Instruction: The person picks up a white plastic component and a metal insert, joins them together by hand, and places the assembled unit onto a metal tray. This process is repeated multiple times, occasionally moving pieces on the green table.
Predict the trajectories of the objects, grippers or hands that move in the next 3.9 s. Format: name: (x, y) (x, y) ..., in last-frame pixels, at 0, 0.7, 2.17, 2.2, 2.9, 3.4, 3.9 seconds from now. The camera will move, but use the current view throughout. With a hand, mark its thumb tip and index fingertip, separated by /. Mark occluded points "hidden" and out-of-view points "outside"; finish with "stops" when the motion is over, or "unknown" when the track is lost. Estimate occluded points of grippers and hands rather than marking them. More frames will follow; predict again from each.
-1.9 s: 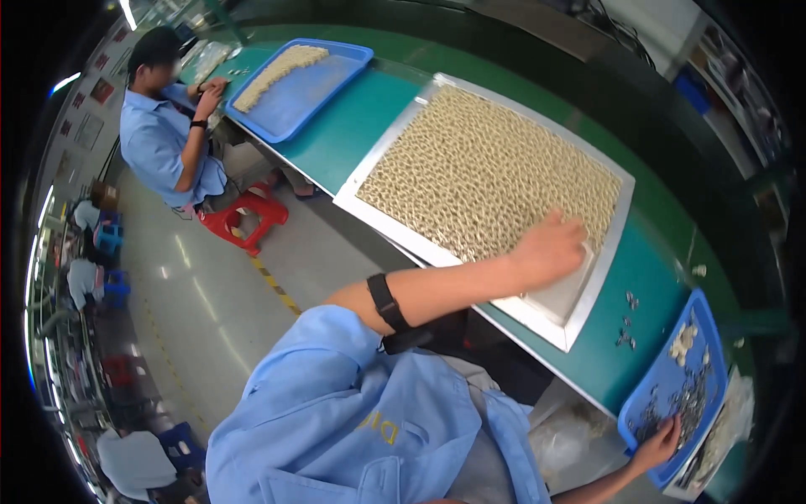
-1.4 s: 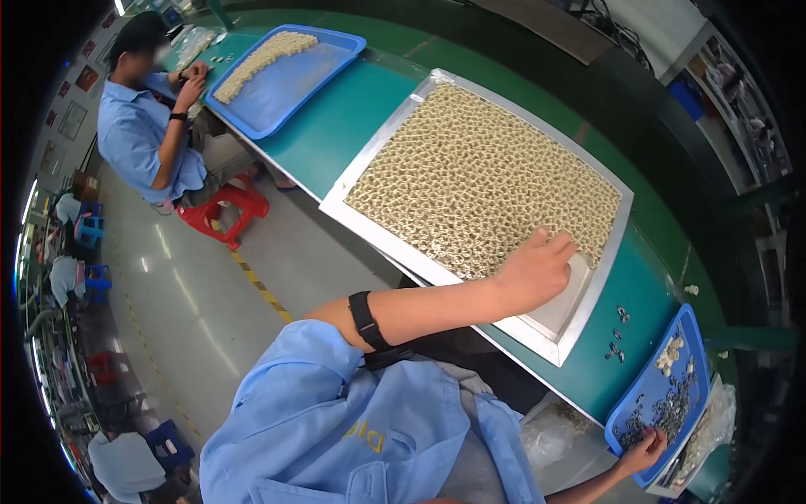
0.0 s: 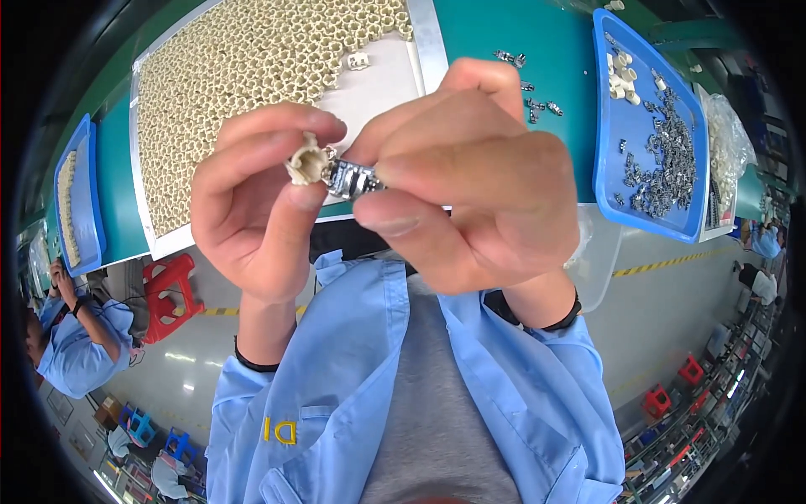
cream plastic socket housing: (309, 164) (364, 145) (416, 173) (406, 175) (381, 204) (410, 155) outside
metal insert: (354, 180) (368, 167) (409, 175) (405, 176) (393, 199) (442, 143) hidden
white cylindrical plastic cap: hidden hidden (465, 166) (451, 168) (409, 196) (435, 147) outside
left hand: (312, 186)/(286, 134) (345, 186)/(327, 138) (390, 180)/(394, 149) (386, 184)/(389, 152) (381, 213)/(385, 182) (437, 166)/(440, 136) (507, 19)/outside
right hand: (344, 209)/(377, 191) (359, 187)/(393, 176) (447, 202)/(441, 149) (441, 203)/(435, 152) (422, 226)/(420, 186) (470, 162)/(461, 126) (631, 138)/(640, 109)

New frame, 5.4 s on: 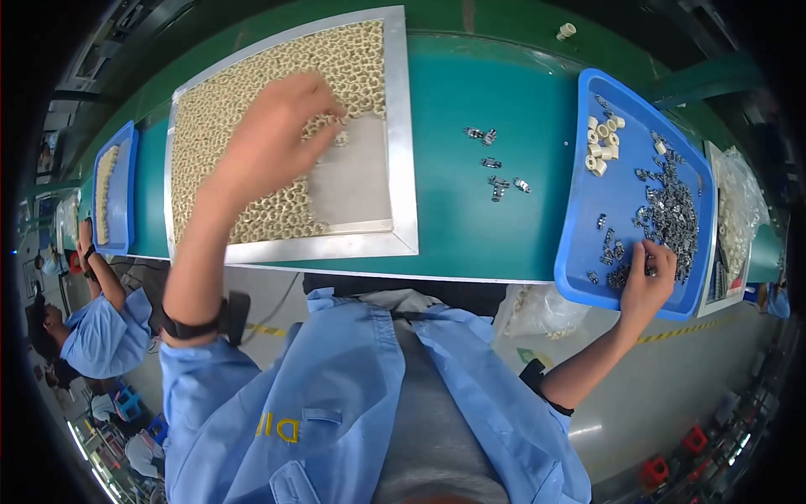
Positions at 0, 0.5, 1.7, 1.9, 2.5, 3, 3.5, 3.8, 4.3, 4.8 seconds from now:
cream plastic socket housing: (340, 137) (344, 135) (349, 264) (362, 266) (337, 274) (333, 288) (340, 285) (337, 247) (335, 240) (390, 231)
metal insert: hidden hidden hidden hidden (370, 296) (338, 298) (342, 291) (336, 240) (332, 236) (407, 228)
white cylindrical plastic cap: hidden hidden hidden hidden hidden hidden hidden hidden (605, 166) (504, 227)
left hand: (338, 120)/(343, 107) (335, 150)/(337, 136) (338, 253)/(356, 267) (348, 259)/(366, 270) (323, 267)/(347, 274) (315, 279)/(346, 280) (323, 266)/(352, 269) (320, 236)/(348, 241) (325, 236)/(349, 221) (371, 225)/(397, 215)
right hand: (643, 246)/(646, 245) (643, 249)/(646, 239) (412, 247)/(397, 227) (410, 247)/(398, 227) (391, 289)/(376, 277) (360, 308)/(343, 300) (363, 291)/(341, 266) (453, 225)/(445, 180) (599, 171)/(607, 157) (520, 230)/(509, 203)

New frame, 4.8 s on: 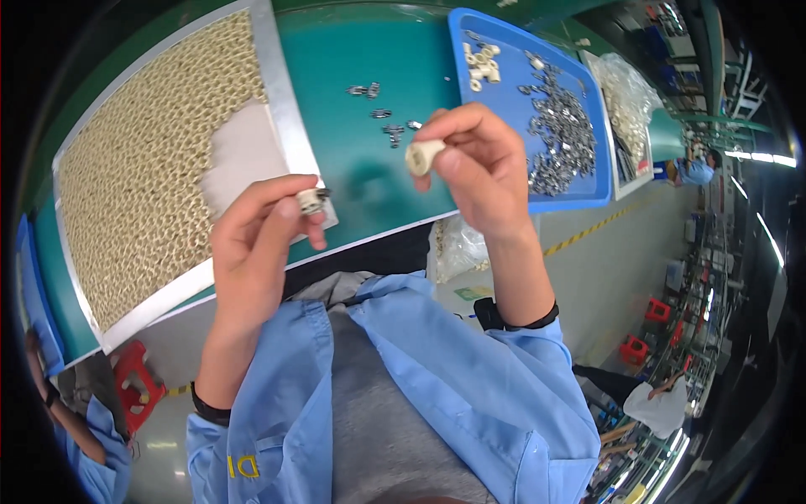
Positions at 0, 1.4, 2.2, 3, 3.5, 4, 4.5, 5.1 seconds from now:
cream plastic socket housing: (309, 202) (190, 337) (209, 332) (255, 165) (317, 60) outside outside outside
white cylindrical plastic cap: (423, 156) (204, 318) (223, 321) (283, 140) (350, 39) outside outside outside
left hand: (286, 204)/(310, 185) (290, 222)/(317, 208) (317, 240)/(318, 217) (413, 80)/(390, 63) (405, 25)/(370, 30) (335, 268)/(346, 229) (311, 281)/(325, 266) (200, 175)/(193, 175)
right hand: (441, 154)/(422, 133) (347, 215)/(322, 215) (331, 237)/(323, 198) (421, 81)/(419, 64) (424, 25)/(423, 21) outside outside (517, 76)/(521, 65)

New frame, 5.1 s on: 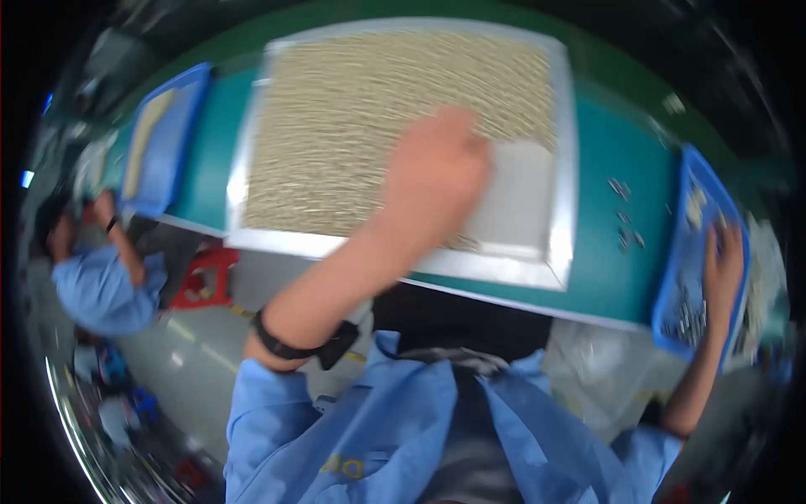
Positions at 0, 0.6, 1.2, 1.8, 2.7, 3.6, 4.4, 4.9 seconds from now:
cream plastic socket housing: hidden hidden hidden (491, 278) (470, 295) (483, 306) (483, 293) (511, 307)
metal insert: hidden hidden hidden (676, 324) (496, 305) (510, 320) (486, 297) (514, 310)
left hand: (470, 168)/(465, 163) (497, 178)/(494, 168) (537, 249)/(551, 229) (474, 292)/(486, 253) (452, 303)/(468, 273) (463, 316)/(478, 285) (469, 302)/(480, 269) (498, 317)/(511, 290)
right hand: (709, 229)/(713, 220) (684, 286)/(686, 276) (686, 286)/(687, 279) (672, 328)/(687, 317) (511, 314)/(518, 311) (524, 326)/(533, 321) (563, 303)/(570, 287) (698, 220)/(701, 211)

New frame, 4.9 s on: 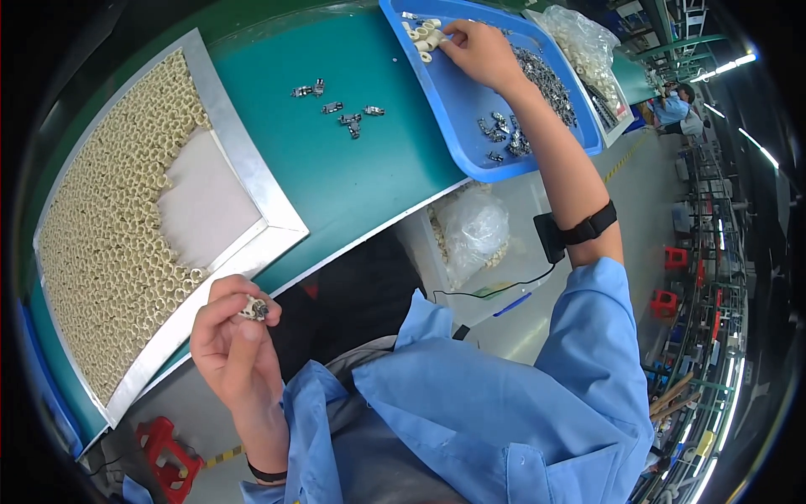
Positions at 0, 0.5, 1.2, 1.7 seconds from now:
cream plastic socket housing: (252, 309) (293, 257) (299, 318) (325, 271)
metal insert: (258, 309) (306, 255) (303, 318) hidden
white cylindrical plastic cap: (437, 38) (390, 158) (309, 316) (314, 276)
left hand: (250, 329)/(236, 295) (295, 286)/(279, 253) (293, 335)/(282, 300) (314, 285)/(313, 257)
right hand: (447, 44)/(447, 36) (395, 158)/(372, 139) (336, 313)/(310, 319) (338, 273)/(306, 281)

